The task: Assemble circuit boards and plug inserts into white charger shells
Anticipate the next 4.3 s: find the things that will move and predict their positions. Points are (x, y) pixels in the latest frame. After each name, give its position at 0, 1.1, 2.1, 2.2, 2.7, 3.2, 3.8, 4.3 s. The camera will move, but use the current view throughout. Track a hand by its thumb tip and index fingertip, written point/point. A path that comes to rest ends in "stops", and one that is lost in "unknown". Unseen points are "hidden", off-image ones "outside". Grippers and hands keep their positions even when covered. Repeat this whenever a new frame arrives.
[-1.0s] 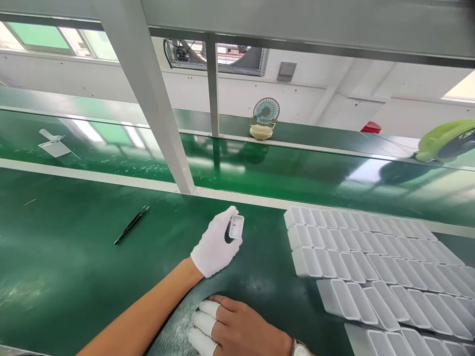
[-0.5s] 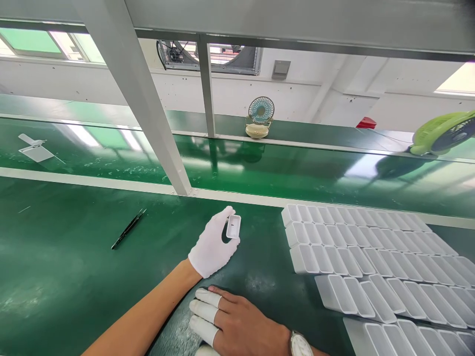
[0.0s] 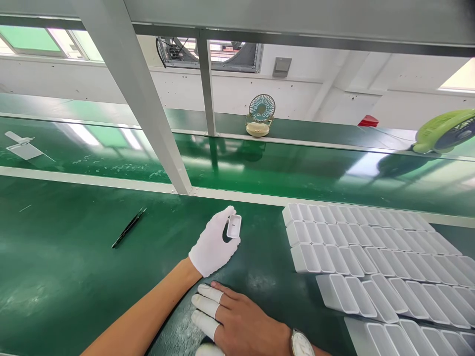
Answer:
left hand: (234, 236)/(232, 209) (232, 236)/(236, 214) (232, 237)/(236, 213) (232, 237)/(236, 213) (233, 236)/(231, 207) (231, 238)/(232, 208) (231, 239)/(235, 210) (231, 237)/(240, 217)
right hand: outside/(193, 322) (207, 346)/(204, 324) (207, 348)/(201, 324) (207, 348)/(201, 323) (205, 349)/(209, 327) (206, 348)/(210, 330) (206, 346)/(209, 329) (206, 349)/(204, 323)

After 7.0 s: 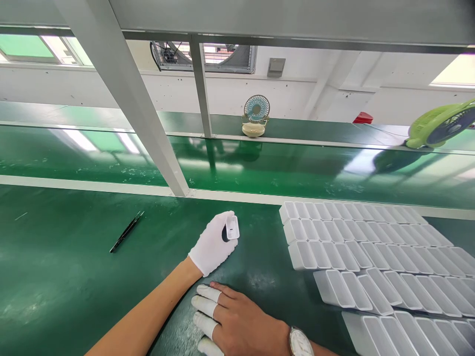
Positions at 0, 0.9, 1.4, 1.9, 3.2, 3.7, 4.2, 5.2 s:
small white charger shell: (232, 228) (233, 231) (233, 231) (234, 233) (237, 230) (239, 229) (240, 229) (225, 220)
left hand: (231, 237)/(233, 213) (231, 239)/(234, 216) (231, 239)/(235, 215) (230, 240)/(236, 216) (234, 241)/(235, 213) (235, 242)/(236, 213) (248, 245)/(237, 241) (218, 213)/(229, 216)
right hand: (205, 349)/(204, 323) (206, 348)/(202, 320) (205, 349)/(202, 320) (205, 349)/(198, 319) (205, 349)/(200, 319) (207, 350)/(206, 324) (204, 350)/(207, 326) (203, 350)/(195, 321)

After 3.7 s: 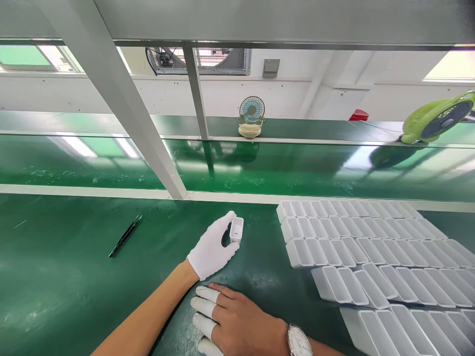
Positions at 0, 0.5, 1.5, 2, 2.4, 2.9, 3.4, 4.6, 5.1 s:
small white charger shell: (236, 229) (237, 230) (222, 221) (224, 220) (234, 229) (234, 232) stops
left hand: (233, 243)/(233, 214) (245, 245)/(234, 242) (215, 214)/(226, 217) (216, 213)/(227, 217) (228, 226)/(226, 231) (237, 244)/(230, 219) (232, 240)/(234, 230) stops
right hand: (206, 350)/(205, 325) (204, 350)/(206, 327) (202, 351)/(194, 322) (203, 349)/(201, 323) (201, 350)/(197, 324) (204, 348)/(203, 325) (204, 350)/(207, 330) stops

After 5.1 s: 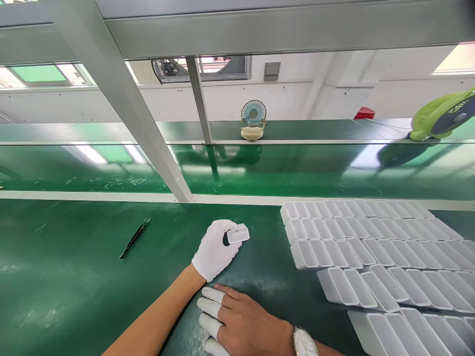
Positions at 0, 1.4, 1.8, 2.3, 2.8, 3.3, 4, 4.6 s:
left hand: (234, 240)/(236, 230) (232, 238)/(234, 229) (230, 237)/(234, 227) (230, 236)/(231, 217) (233, 239)/(233, 218) (243, 244)/(236, 218) (234, 234)/(239, 221) (242, 248)/(237, 216)

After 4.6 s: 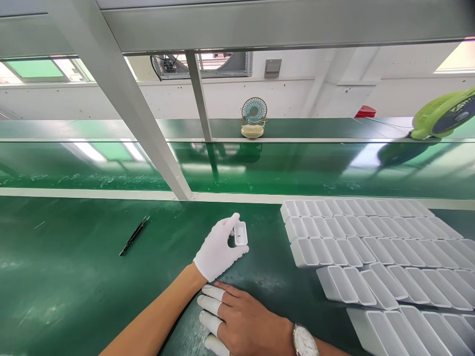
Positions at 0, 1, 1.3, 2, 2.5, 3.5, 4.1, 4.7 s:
small white charger shell: (240, 234) (234, 227) (221, 221) (230, 227) (239, 234) stops
left hand: (242, 246)/(237, 214) (232, 225)/(229, 213) (212, 209)/(226, 209) (230, 225)/(225, 210) (236, 244)/(235, 213) stops
right hand: (215, 339)/(212, 328) (212, 347)/(206, 320) (211, 343)/(208, 321) (211, 344)/(202, 320) (213, 349)/(207, 326) stops

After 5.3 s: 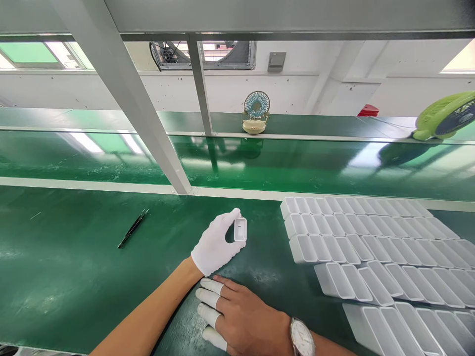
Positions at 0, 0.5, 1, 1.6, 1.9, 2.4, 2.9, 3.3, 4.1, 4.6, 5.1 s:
small white charger shell: (240, 229) (240, 228) (241, 228) (241, 227) (241, 228) (242, 232) (239, 231) (232, 226) (227, 223) (234, 230) (237, 233)
left hand: (238, 240)/(238, 211) (239, 239)/(238, 211) (240, 240)/(237, 210) (240, 239)/(237, 210) (246, 243)/(234, 208) (239, 239)/(240, 210) (238, 238)/(239, 210) (233, 236)/(231, 206) (217, 216)/(232, 211) (223, 222)/(241, 218) (226, 227)/(244, 220)
right hand: (211, 337)/(207, 318) (210, 339)/(205, 315) (211, 339)/(206, 317) (209, 337)/(205, 315) (210, 336)/(206, 317) (209, 339)/(200, 316) (209, 335)/(203, 320) (216, 294)/(209, 292) (222, 292)/(213, 296) (220, 296)/(214, 299) (221, 293)/(213, 294)

